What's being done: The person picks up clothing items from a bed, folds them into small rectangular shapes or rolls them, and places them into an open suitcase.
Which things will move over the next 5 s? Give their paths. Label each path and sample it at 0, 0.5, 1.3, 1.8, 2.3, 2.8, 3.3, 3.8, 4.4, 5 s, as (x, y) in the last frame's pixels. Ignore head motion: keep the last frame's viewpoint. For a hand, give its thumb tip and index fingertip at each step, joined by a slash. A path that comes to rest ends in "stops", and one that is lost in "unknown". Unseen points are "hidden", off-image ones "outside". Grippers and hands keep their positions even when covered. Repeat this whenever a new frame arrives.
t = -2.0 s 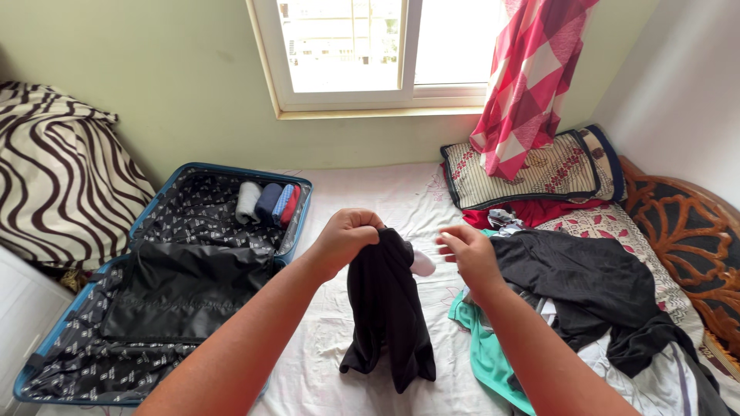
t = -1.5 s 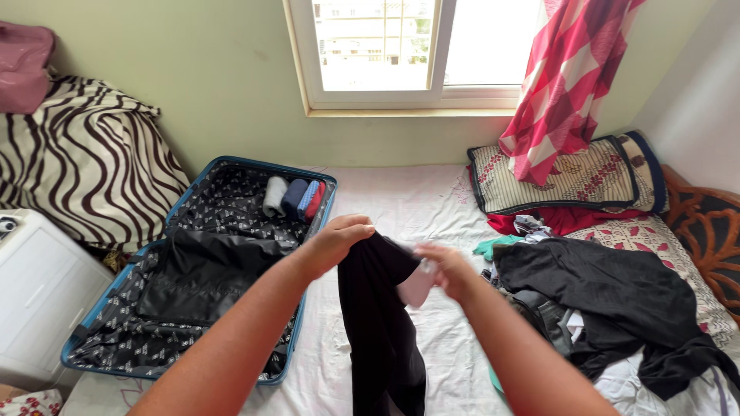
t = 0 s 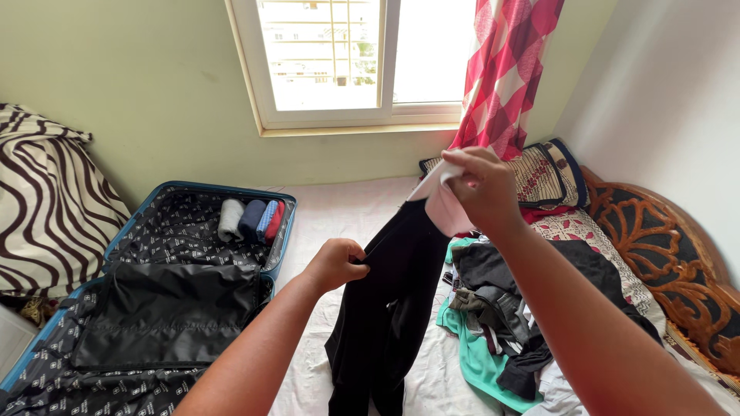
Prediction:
black pants with white pocket lining: (387, 295) (414, 253) (447, 246) (441, 227) (438, 231) (436, 219) (441, 216) (375, 213) (366, 214) (384, 188)
left hand: (365, 270)/(363, 262) (374, 228)/(377, 237) (399, 301)/(391, 299) (350, 273)/(349, 277) (356, 284)/(363, 293) (334, 293)/(337, 297) (304, 265)/(301, 271) (249, 266)/(235, 278) (245, 276)/(233, 286) (257, 272)/(254, 276)
right hand: (448, 180)/(445, 152) (482, 105)/(483, 77) (512, 91)/(511, 65) (524, 89)/(528, 66) (519, 84)/(516, 55) (521, 85)/(519, 51) (549, 80)/(552, 48) (468, 111)/(467, 83) (456, 103)/(458, 79) (462, 53)/(463, 25)

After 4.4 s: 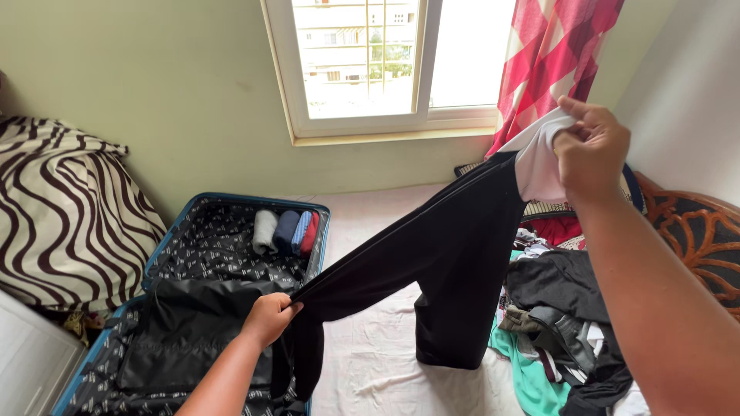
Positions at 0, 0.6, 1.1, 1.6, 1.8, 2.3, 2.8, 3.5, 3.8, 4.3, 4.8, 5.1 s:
black pants with white pocket lining: (443, 248) (467, 221) (467, 214) (459, 215) (459, 221) (451, 214) (447, 219) (388, 133) (391, 193) (443, 408) outside outside
left hand: (302, 305)/(289, 315) (313, 300)/(309, 304) (295, 292)/(283, 299) (285, 302)/(280, 309) (291, 322)/(288, 333) (263, 311)/(257, 318) (250, 295)/(249, 298) (178, 142)/(177, 147) (207, 234)/(202, 229) outside outside outside
right hand: (561, 129)/(564, 101) (588, 75)/(593, 42) (602, 59)/(615, 28) (589, 57)/(597, 26) (586, 58)/(594, 28) (598, 62)/(607, 28) (585, 88)/(587, 66) (555, 42)/(559, 32) (588, 155)/(580, 147) outside outside outside

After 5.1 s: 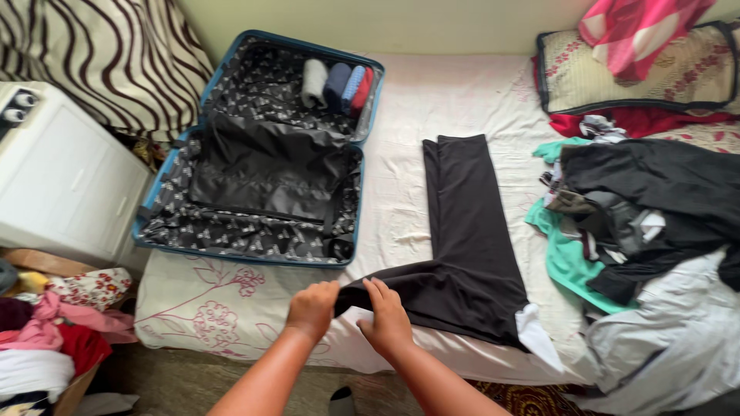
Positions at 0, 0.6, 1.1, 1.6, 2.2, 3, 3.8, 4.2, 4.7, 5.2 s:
black pants with white pocket lining: (465, 266) (443, 255) (458, 228) (480, 216) (464, 228) (462, 205) (459, 193) (461, 183) (461, 187) (461, 209)
left hand: (328, 296)/(331, 293) (292, 298)/(300, 297) (377, 187)/(381, 182) (471, 143)/(473, 144) (438, 258)/(426, 246) (444, 256)/(453, 252) (441, 215)/(441, 213) (447, 217)/(456, 200) (446, 227)/(453, 215) (444, 219)/(439, 222)
right hand: (362, 324)/(363, 285) (336, 303)/(335, 295) (404, 256)/(407, 246) (481, 271)/(482, 267) (494, 291)/(495, 294) (502, 238)/(490, 236) (494, 225)/(500, 218) (490, 213)/(490, 200) (501, 230)/(494, 217) (498, 237)/(510, 247)

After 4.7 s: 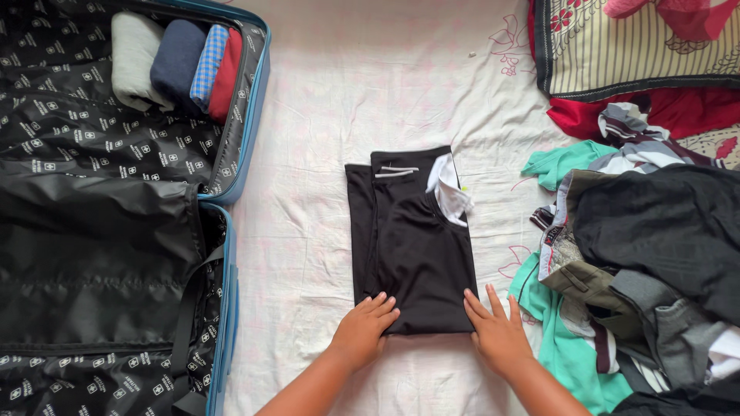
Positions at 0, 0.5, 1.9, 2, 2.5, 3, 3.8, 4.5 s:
black pants with white pocket lining: (412, 245) (413, 283) (414, 264) (410, 257) (404, 251) (401, 247) (403, 244) (409, 218)
left hand: (384, 335)/(397, 309) (380, 325)/(372, 327) (361, 259)/(367, 260) (358, 239)/(367, 246) (360, 225)/(347, 239) (390, 239)/(386, 216) (345, 242)/(372, 215) (355, 234)/(360, 237)
right hand: (478, 334)/(467, 301) (473, 323)/(492, 341) (473, 248)/(468, 250) (464, 231)/(459, 235) (454, 217)/(469, 217) (397, 238)/(404, 212) (457, 274)/(433, 227) (460, 222)/(455, 218)

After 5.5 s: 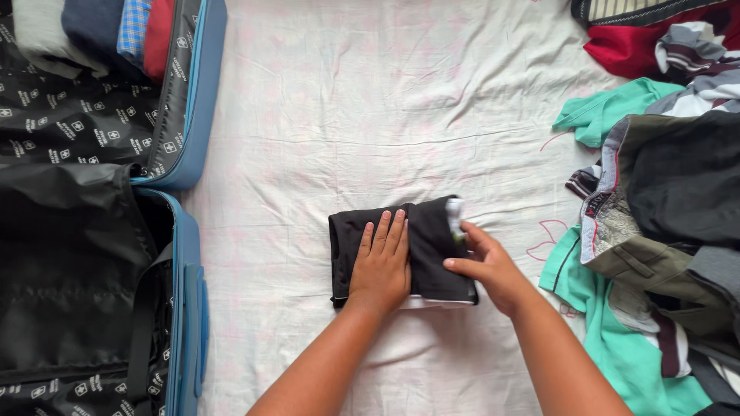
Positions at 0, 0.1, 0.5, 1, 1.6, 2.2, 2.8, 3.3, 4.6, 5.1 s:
black pants with white pocket lining: (410, 254) (392, 258) (384, 255) (372, 256) (369, 255) (379, 258) (367, 266) (331, 272) outside outside
left hand: (407, 254)/(405, 219) (395, 265)/(397, 229) (412, 264)/(404, 227) (378, 259)/(381, 270) (360, 246)/(349, 242) (370, 221)/(337, 240) (340, 227)/(339, 251) (295, 237)/(319, 230) outside outside
right hand: (451, 262)/(459, 224) (440, 262)/(434, 232) (421, 252)/(426, 210) (387, 248)/(388, 214) (346, 259)/(356, 221) (333, 368)/(336, 340) (384, 272)/(385, 250) (333, 288)/(337, 244) outside (29, 46)/outside

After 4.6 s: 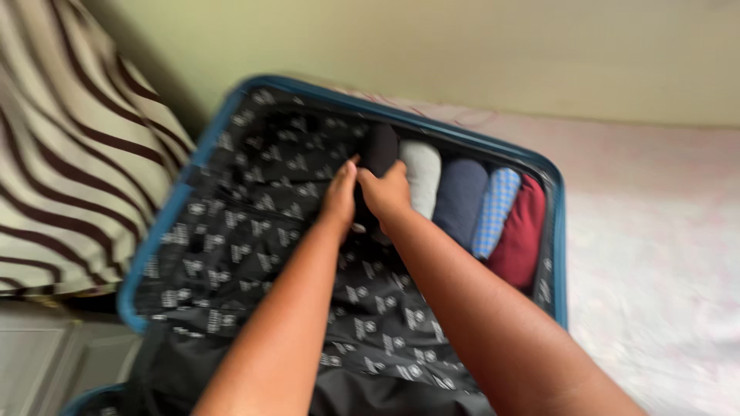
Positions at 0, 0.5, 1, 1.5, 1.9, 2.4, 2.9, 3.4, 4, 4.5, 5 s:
black pants with white pocket lining: (376, 162) (391, 178) (398, 183) (411, 186) (381, 178) stops
left hand: (350, 163)/(359, 157) (383, 168)/(389, 151) (400, 176)/(392, 151) (409, 176)/(409, 154) (348, 154)/(364, 147) (336, 181)/(333, 168) (436, 399)/(375, 310) unknown
right hand: (362, 175)/(390, 171) (426, 245)/(429, 194) (405, 240)/(412, 177) (493, 241)/(530, 187) (490, 239)/(541, 182) (488, 245)/(544, 187) outside/(674, 399) unknown

